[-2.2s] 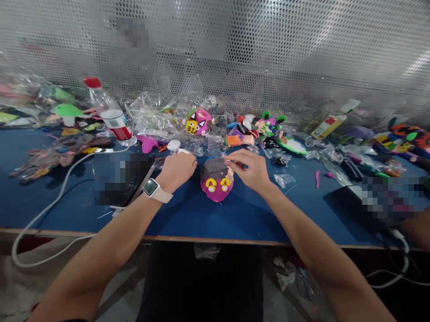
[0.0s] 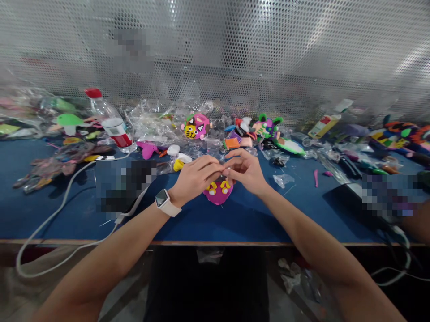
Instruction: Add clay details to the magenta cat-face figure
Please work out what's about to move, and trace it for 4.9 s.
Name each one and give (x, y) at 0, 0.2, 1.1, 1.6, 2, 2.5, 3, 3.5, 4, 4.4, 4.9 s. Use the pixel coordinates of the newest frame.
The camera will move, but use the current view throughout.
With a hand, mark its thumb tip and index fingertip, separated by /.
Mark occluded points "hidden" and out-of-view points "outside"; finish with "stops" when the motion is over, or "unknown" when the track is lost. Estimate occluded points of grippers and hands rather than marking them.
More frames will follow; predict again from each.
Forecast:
right hand: (223, 173)/(227, 159) (223, 172)/(227, 159) (222, 171)/(227, 161) (223, 171)/(228, 160) (222, 172)/(226, 160) (223, 170)/(226, 160) (224, 168)/(227, 159) (224, 168)/(227, 160) (226, 169)/(228, 166) (227, 171)/(228, 171) (225, 173)/(224, 172)

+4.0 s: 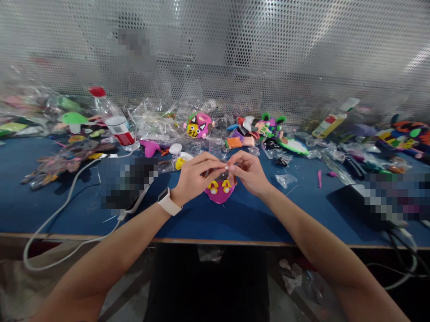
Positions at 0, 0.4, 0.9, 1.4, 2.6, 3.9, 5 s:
small white clay piece: (227, 166) (228, 168) (227, 168) (226, 168) (226, 166) (227, 169) (222, 178)
right hand: (227, 167)/(230, 165) (228, 170)/(229, 170) (226, 172)/(225, 171) (224, 171)/(225, 170) (224, 170)/(223, 171) (228, 168)/(227, 173) (221, 180)/(223, 178)

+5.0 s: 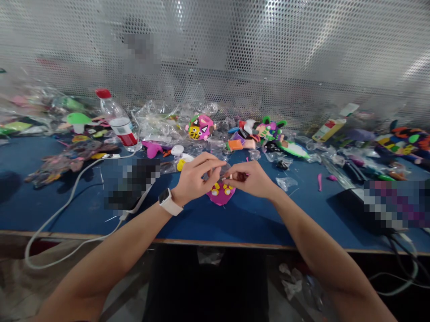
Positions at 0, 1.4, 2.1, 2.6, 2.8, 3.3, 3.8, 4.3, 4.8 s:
small white clay piece: (224, 180) (223, 197) (223, 197) (222, 197) (222, 197) (222, 197) hidden hidden hidden
right hand: (223, 181)/(225, 180) (226, 198)/(227, 201) (226, 198)/(226, 203) (226, 198)/(227, 202) (227, 198)/(227, 201) (225, 197)/(229, 200) (225, 197)/(226, 198) (228, 197)/(225, 198) (228, 195)/(222, 199)

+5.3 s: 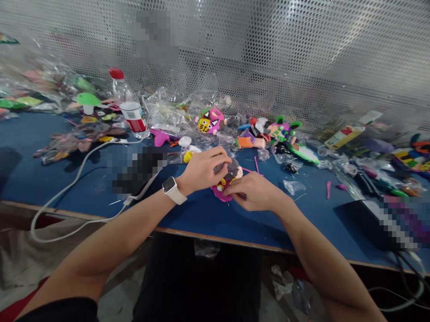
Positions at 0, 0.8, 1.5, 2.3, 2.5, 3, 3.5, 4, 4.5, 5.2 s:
left hand: (225, 163)/(230, 164) (225, 163)/(230, 164) (218, 158)/(223, 158) (219, 159)/(223, 161) (220, 160)/(223, 162) (217, 160)/(218, 161) (203, 172)/(202, 169) (202, 171)/(203, 169) (206, 167)/(208, 167) (204, 160)/(204, 160)
right hand: (233, 193)/(225, 200) (232, 194)/(227, 200) (228, 193)/(228, 192) (228, 191)/(233, 195) (228, 192)/(229, 193) (228, 193)/(228, 195) (241, 163)/(241, 169) stops

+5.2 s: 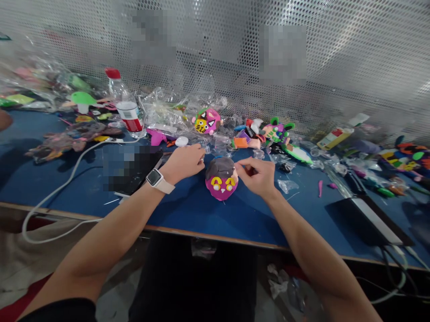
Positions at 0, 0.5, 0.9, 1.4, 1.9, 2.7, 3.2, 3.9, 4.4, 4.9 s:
left hand: (201, 160)/(201, 161) (231, 168)/(227, 170) (232, 168)/(228, 169) (231, 167)/(229, 168) (227, 164)/(228, 171) (234, 175)/(223, 172) (228, 164)/(230, 160) (230, 171)/(234, 146) (231, 168)/(229, 151) (232, 171)/(224, 159)
right hand: (238, 163)/(236, 169) (226, 173)/(224, 165) (229, 169)/(226, 166) (231, 168)/(228, 167) (231, 167)/(227, 165) (231, 170)/(225, 172) (233, 165)/(227, 162) (231, 167)/(226, 167) (231, 169)/(228, 167) (232, 171)/(226, 166)

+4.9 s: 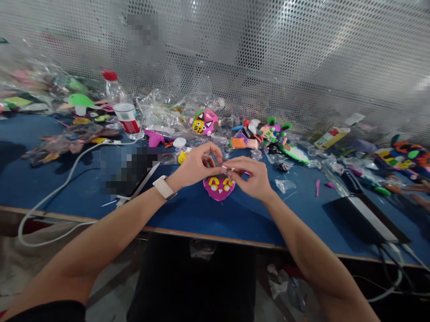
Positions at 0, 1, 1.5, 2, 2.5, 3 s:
left hand: (229, 172)/(220, 160) (228, 169)/(228, 150) (230, 174)/(229, 154) (229, 170)/(227, 156) (230, 175)/(227, 158) (229, 176)/(227, 159)
right hand: (229, 172)/(223, 167) (228, 168)/(229, 157) (230, 168)/(228, 160) (227, 170)/(223, 162) (228, 170)/(222, 164) (228, 171)/(223, 160)

